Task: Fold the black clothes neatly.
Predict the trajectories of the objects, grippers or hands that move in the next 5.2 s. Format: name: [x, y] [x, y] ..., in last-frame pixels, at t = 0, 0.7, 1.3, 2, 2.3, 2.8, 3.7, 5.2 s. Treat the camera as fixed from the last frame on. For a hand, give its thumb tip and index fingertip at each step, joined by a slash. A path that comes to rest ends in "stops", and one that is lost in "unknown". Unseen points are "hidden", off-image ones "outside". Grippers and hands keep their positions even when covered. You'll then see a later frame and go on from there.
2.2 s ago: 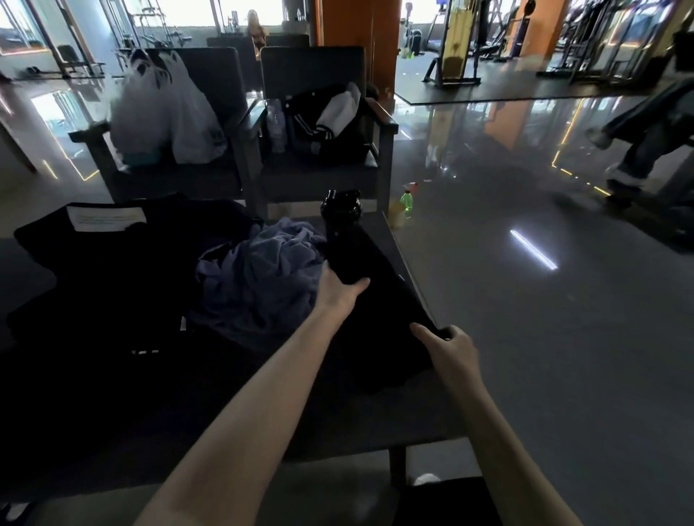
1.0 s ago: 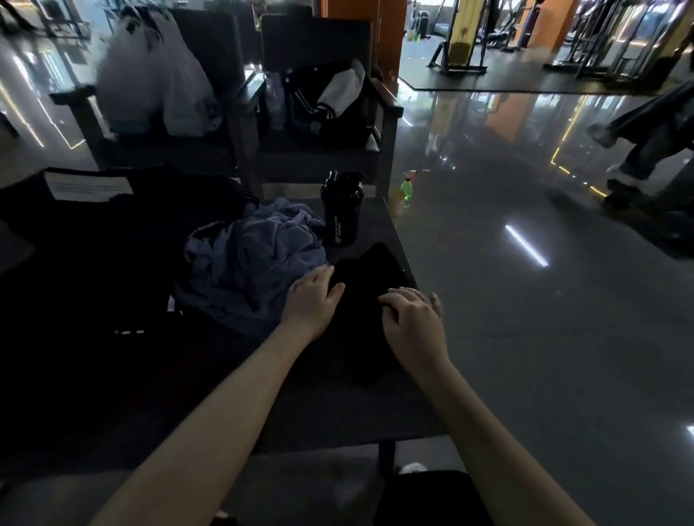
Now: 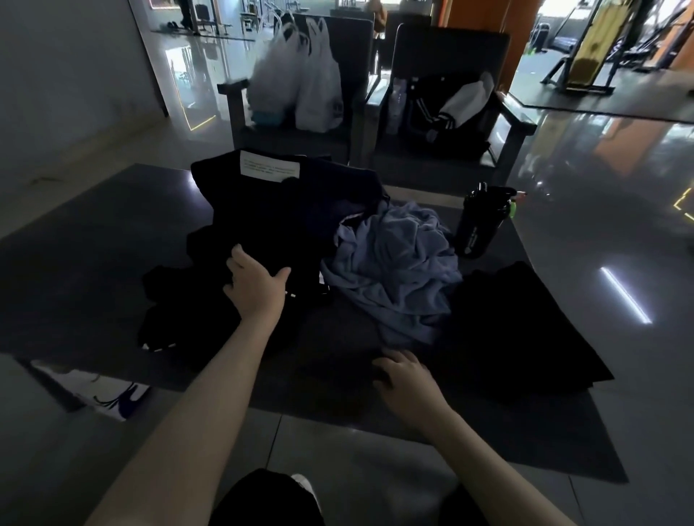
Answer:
black shorts with white stripes: [266, 271] [282, 290] [313, 312] [332, 332] [358, 344] [387, 346] [382, 353] [389, 359]
left hand: [288, 267]/[236, 245] [331, 318]/[332, 309] [264, 353]/[247, 321] [253, 349]/[247, 314] [260, 322]/[257, 326] [316, 349]/[307, 329] [263, 367]/[276, 353] [324, 330]/[325, 317]
right hand: [374, 376]/[371, 354] [356, 298]/[345, 310] [408, 328]/[389, 315] [356, 356]/[348, 339] [397, 374]/[387, 350] [363, 344]/[373, 321] [306, 433]/[318, 361] [327, 339]/[323, 327]

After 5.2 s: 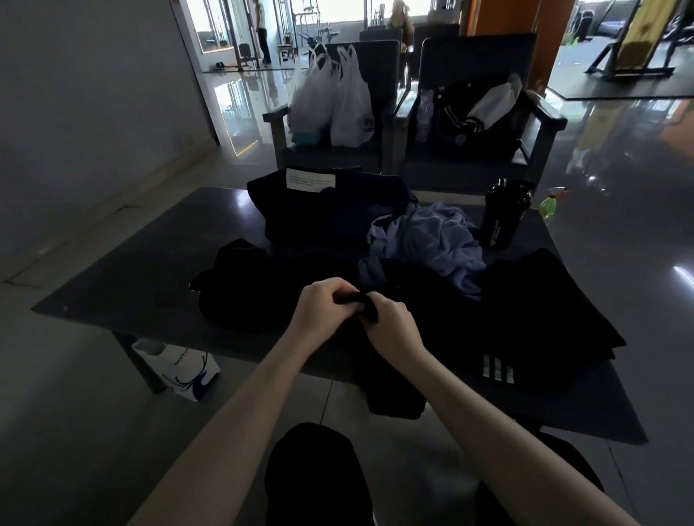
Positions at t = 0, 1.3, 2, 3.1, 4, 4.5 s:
black shorts with white stripes: [418, 336] [447, 317] [449, 315] [450, 306] stops
left hand: [359, 303]/[359, 293] [370, 261]/[370, 262] [318, 229]/[330, 229] [390, 262]/[389, 260] [372, 307]/[373, 312] [446, 357]/[412, 334]
right hand: [362, 311]/[358, 302] [548, 206]/[547, 201] [575, 223]/[567, 232] [534, 262]/[559, 255] [550, 281]/[542, 278] [553, 284]/[551, 284]

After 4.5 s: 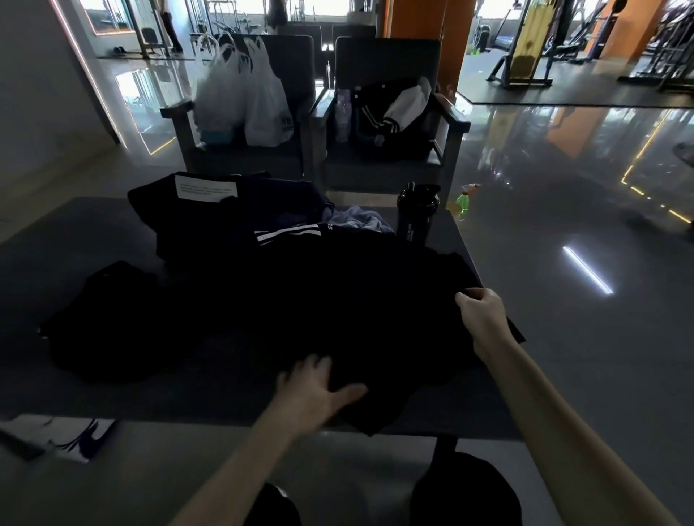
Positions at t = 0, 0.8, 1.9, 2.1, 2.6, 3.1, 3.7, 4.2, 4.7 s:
black shorts with white stripes: [363, 320] [366, 319] [358, 335] [354, 344] [360, 342] [362, 350] [361, 350] [347, 344] [338, 339]
left hand: [359, 383]/[326, 359] [255, 309]/[265, 294] [267, 366]/[257, 389] [260, 347]/[250, 326] [245, 328]/[248, 328] [276, 387]/[271, 375] [275, 388]/[265, 359] [263, 364]/[255, 340] [260, 446]/[251, 376]
right hand: [458, 293]/[457, 291] [468, 311]/[471, 296] [489, 316]/[484, 296] [502, 312]/[494, 290] [505, 332]/[504, 313] [487, 361]/[512, 342] [501, 358]/[511, 337] [449, 398]/[449, 346] [440, 373]/[439, 355]

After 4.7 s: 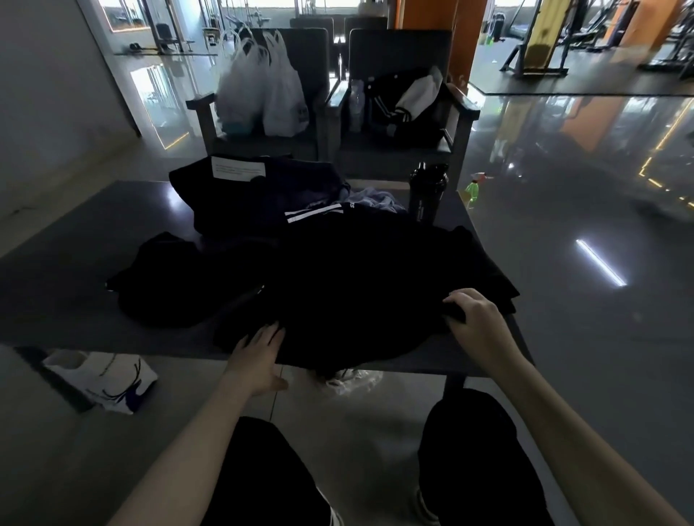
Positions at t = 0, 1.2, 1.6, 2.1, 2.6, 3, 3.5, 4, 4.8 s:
black shorts with white stripes: [358, 291] [378, 312] [373, 298] [383, 305] [367, 299] [364, 292] [356, 303] [345, 317] [360, 296]
left hand: [292, 380]/[282, 324] [273, 311]/[275, 310] [281, 244]/[280, 242] [324, 255]/[327, 256] [287, 242]/[292, 241] [250, 244]/[249, 240] [262, 240]/[258, 245] [273, 253]/[275, 249] [297, 296]/[291, 279]
right hand: [446, 315]/[445, 301] [509, 274]/[512, 276] [484, 243]/[486, 247] [473, 261]/[477, 258] [488, 259]/[486, 255] [506, 243]/[500, 238] [482, 224]/[485, 231] [458, 256]/[467, 241] [442, 271]/[446, 265]

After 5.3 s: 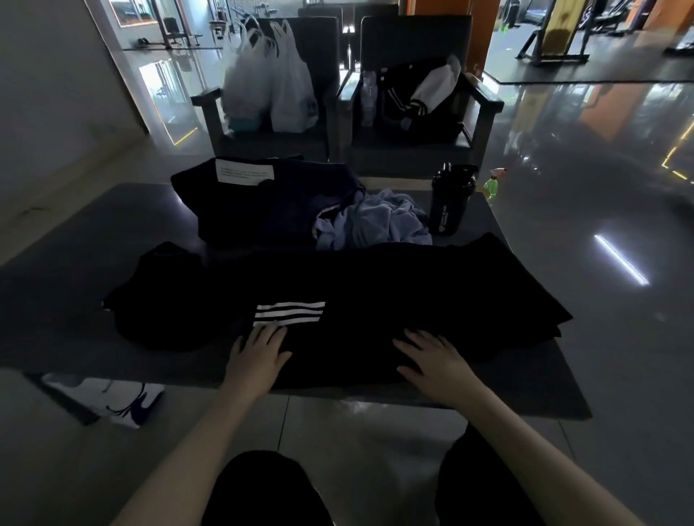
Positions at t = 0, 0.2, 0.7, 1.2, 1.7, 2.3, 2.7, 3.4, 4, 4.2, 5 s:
black shorts with white stripes: [363, 314] [357, 319] [345, 320] [340, 308] [344, 306] [338, 312] [335, 312] [338, 324] [349, 326] [349, 325] [331, 326]
left hand: [289, 349]/[284, 323] [294, 365]/[286, 342] [256, 372]/[264, 361] [266, 291]/[264, 301] [298, 354]/[291, 334] [300, 348]/[280, 340] [260, 321]/[263, 316] [316, 346]/[315, 326] [322, 351]/[322, 329] [316, 352]/[317, 331] [312, 354]/[312, 333]
right hand: [397, 364]/[392, 333] [394, 371]/[392, 337] [366, 399]/[369, 357] [379, 316]/[387, 328] [386, 328]/[384, 319] [362, 338]/[365, 338] [359, 345]/[364, 349] [355, 364]/[358, 362] [456, 330]/[480, 314] [446, 330]/[478, 331] [403, 307]/[406, 281]

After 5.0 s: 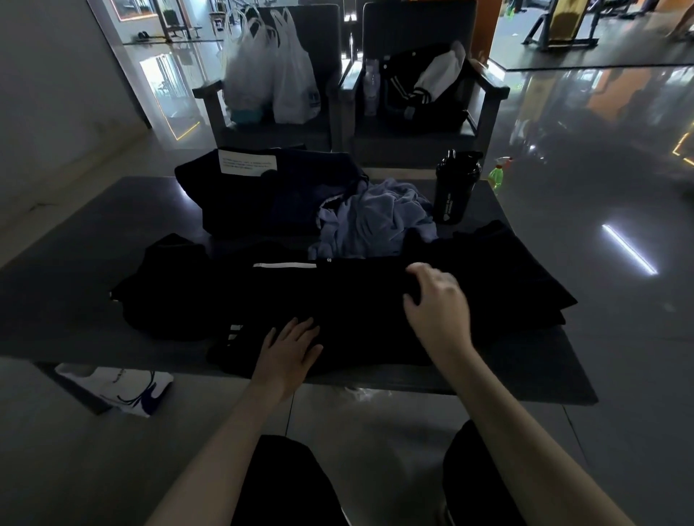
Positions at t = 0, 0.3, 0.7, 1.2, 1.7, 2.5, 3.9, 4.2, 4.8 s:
black shorts with white stripes: [336, 314] [324, 314] [320, 314] [338, 321] [361, 324] [372, 321] [335, 326] [340, 318] [359, 322]
left hand: [318, 342]/[318, 322] [319, 343]/[318, 322] [318, 343]/[318, 323] [331, 343]/[326, 320] [341, 346]/[341, 322] [348, 344]/[346, 319] [308, 306]/[298, 315] [311, 332]/[307, 342] [315, 310]/[300, 316]
right hand: [408, 294]/[410, 268] [372, 344]/[370, 312] [341, 324]/[348, 301] [372, 356]/[372, 324] [418, 335]/[451, 323] [450, 311]/[454, 309] [337, 388]/[323, 364] [390, 354]/[366, 335] [404, 339]/[393, 336]

